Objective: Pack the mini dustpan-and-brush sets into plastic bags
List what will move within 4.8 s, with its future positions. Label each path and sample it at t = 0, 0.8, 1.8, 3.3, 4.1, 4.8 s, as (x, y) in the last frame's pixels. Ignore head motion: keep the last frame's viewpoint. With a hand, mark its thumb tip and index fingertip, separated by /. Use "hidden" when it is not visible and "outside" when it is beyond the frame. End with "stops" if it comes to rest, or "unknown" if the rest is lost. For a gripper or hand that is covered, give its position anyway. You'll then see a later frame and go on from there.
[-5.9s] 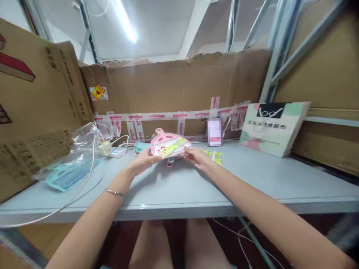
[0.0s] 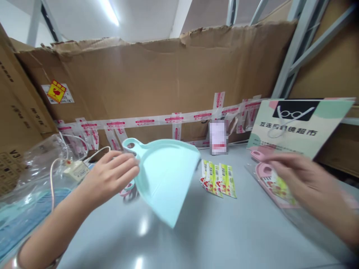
teal dustpan: (165, 176) (160, 187) (168, 205) (176, 220) (168, 192) (169, 190)
teal brush: hidden (179, 157) (167, 190) (174, 207) (165, 185) (165, 184)
yellow-green label card: (227, 180) (227, 180) (227, 180) (227, 180) (231, 171) (176, 191)
left hand: (134, 171)/(140, 175) (145, 171)/(145, 168) (153, 179)/(158, 175) (164, 192)/(165, 198) (156, 180)/(157, 172) (168, 194)/(157, 173)

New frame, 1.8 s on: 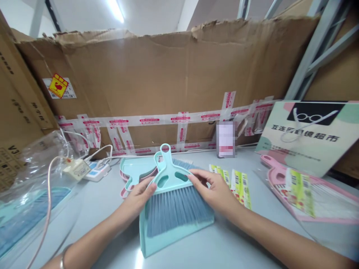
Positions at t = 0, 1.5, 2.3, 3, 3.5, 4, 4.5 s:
teal dustpan: (175, 213) (184, 230) (174, 198) (176, 196) (176, 189) (180, 184) (198, 163)
teal brush: (174, 196) (181, 215) (172, 190) (172, 189) (169, 182) (174, 178) (193, 157)
yellow-green label card: (241, 188) (241, 188) (250, 180) (184, 197) (180, 189) (184, 184) (204, 162)
clear plastic bag: (39, 161) (39, 161) (39, 161) (39, 161) (39, 161) (33, 154) (114, 147)
left hand: (159, 183)/(163, 178) (171, 198)/(170, 204) (161, 184)/(161, 175) (176, 201)/(161, 176) (170, 195)/(158, 174) (88, 138)/(77, 145) (121, 163)/(127, 166)
right hand: (188, 177)/(183, 179) (217, 164)/(219, 161) (228, 171)/(234, 171) (189, 173)/(195, 171) (188, 188)/(180, 181) (190, 181)/(184, 176) (205, 162)/(202, 155)

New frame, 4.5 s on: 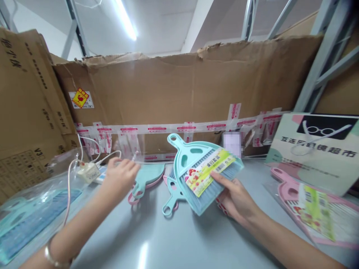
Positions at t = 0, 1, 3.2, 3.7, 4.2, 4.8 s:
teal dustpan: (203, 172) (195, 185) (182, 191) (182, 196) (180, 183) (183, 180)
teal brush: (197, 166) (191, 178) (178, 183) (180, 187) (177, 175) (181, 173)
yellow-green label card: (209, 171) (201, 181) (183, 192) (181, 193) (181, 180) (185, 182)
clear plastic bag: (125, 153) (147, 167) (175, 174) (178, 184) (179, 182) (182, 187)
left hand: (130, 168)/(135, 172) (147, 179)/(147, 182) (171, 196)/(166, 180) (170, 194)/(166, 181) (172, 205)/(169, 181) (175, 208)/(158, 170)
right hand: (209, 171)/(206, 165) (205, 180)/(202, 171) (202, 183)/(212, 173) (199, 185)/(193, 181) (196, 187)/(195, 186) (202, 181)/(205, 193)

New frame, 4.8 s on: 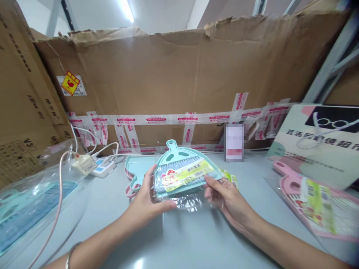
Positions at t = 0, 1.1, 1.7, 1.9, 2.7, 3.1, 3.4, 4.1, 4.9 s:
teal dustpan: (184, 173) (187, 178) (184, 182) (189, 172) (184, 166) (181, 170) (184, 168) (179, 181) (219, 164)
teal brush: (182, 167) (183, 172) (179, 175) (184, 166) (180, 158) (180, 162) (184, 161) (176, 174) (215, 156)
yellow-green label card: (186, 176) (185, 178) (180, 184) (186, 174) (182, 171) (179, 176) (182, 181) (178, 192) (224, 176)
clear plastic bag: (184, 181) (187, 186) (184, 187) (188, 178) (185, 174) (181, 172) (184, 171) (179, 183) (221, 168)
left hand: (176, 203)/(157, 163) (166, 205)/(169, 179) (167, 224)/(151, 224) (167, 223)/(177, 193) (163, 198)/(164, 200) (158, 186)/(152, 193) (158, 190)/(145, 202) (168, 192)/(151, 168) (162, 187)/(151, 165)
right hand: (205, 175)/(207, 187) (206, 176)/(209, 188) (205, 177)/(209, 187) (207, 174)/(215, 184) (212, 176)/(207, 176) (203, 234)/(205, 166) (208, 186)/(213, 191) (195, 193)/(212, 158) (240, 150)/(234, 147)

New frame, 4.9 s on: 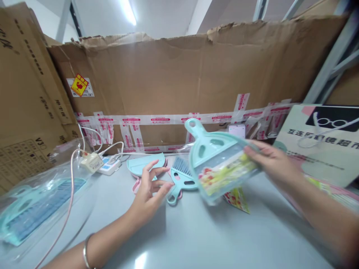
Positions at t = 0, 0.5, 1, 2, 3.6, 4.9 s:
teal dustpan: (222, 161) (306, 180) (301, 181) (315, 191) stops
teal brush: (218, 154) (298, 175) (295, 176) (309, 186) stops
yellow-green label card: (227, 172) (311, 186) (308, 187) (327, 202) stops
clear plastic bag: (223, 164) (309, 185) (304, 185) (318, 194) stops
teal dustpan: (144, 164) (144, 164) (146, 162) (150, 161) (163, 201) (182, 225)
teal brush: (182, 178) (182, 178) (182, 178) (182, 178) hidden (186, 207)
left hand: (168, 182)/(158, 162) (162, 179)/(162, 165) (155, 174)/(159, 169) (134, 163)/(144, 159) (154, 178)/(160, 162) (177, 181)/(177, 173)
right hand: (242, 147)/(236, 144) (315, 146)/(332, 163) (295, 159)/(305, 159) (235, 144)/(228, 139) unknown

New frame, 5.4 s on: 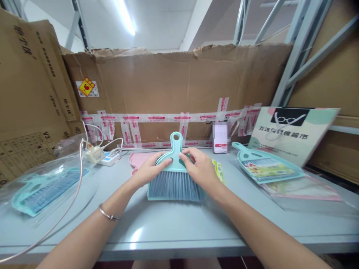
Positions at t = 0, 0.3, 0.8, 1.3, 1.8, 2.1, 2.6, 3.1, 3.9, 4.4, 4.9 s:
teal dustpan: (175, 179) (176, 179) (182, 183) (182, 184) (177, 176) (174, 174) (174, 169) (171, 160) (180, 156) (180, 156) (204, 138)
teal brush: (176, 172) (176, 171) (181, 174) (181, 175) (175, 168) (172, 167) (171, 163) (169, 154) (176, 151) (176, 150) (200, 133)
yellow-green label card: (219, 171) (219, 171) (219, 171) (219, 171) (219, 171) (220, 173) (213, 140) (176, 162) (178, 156) (181, 156) (207, 137)
clear plastic bag: (63, 151) (63, 151) (63, 151) (63, 151) (63, 151) (63, 151) (63, 151) (63, 151) (63, 151) (50, 160) (137, 148)
left hand: (173, 160)/(174, 156) (173, 159)/(176, 154) (176, 161)/(178, 157) (175, 161)/(178, 157) (166, 155)/(169, 155) (166, 155)/(168, 157) (162, 153)/(164, 154) (166, 150)/(162, 149) (158, 146)/(152, 138) (62, 163)/(56, 168) (116, 155)/(121, 159)
right hand: (181, 154)/(180, 158) (181, 155)/(186, 157) (182, 152)/(178, 155) (181, 151)/(178, 153) (200, 149)/(201, 155) (211, 164)/(216, 155) (206, 142)/(209, 144) (182, 154)/(188, 154) (183, 152)/(182, 149) (185, 151)/(185, 147) (207, 137)/(208, 129)

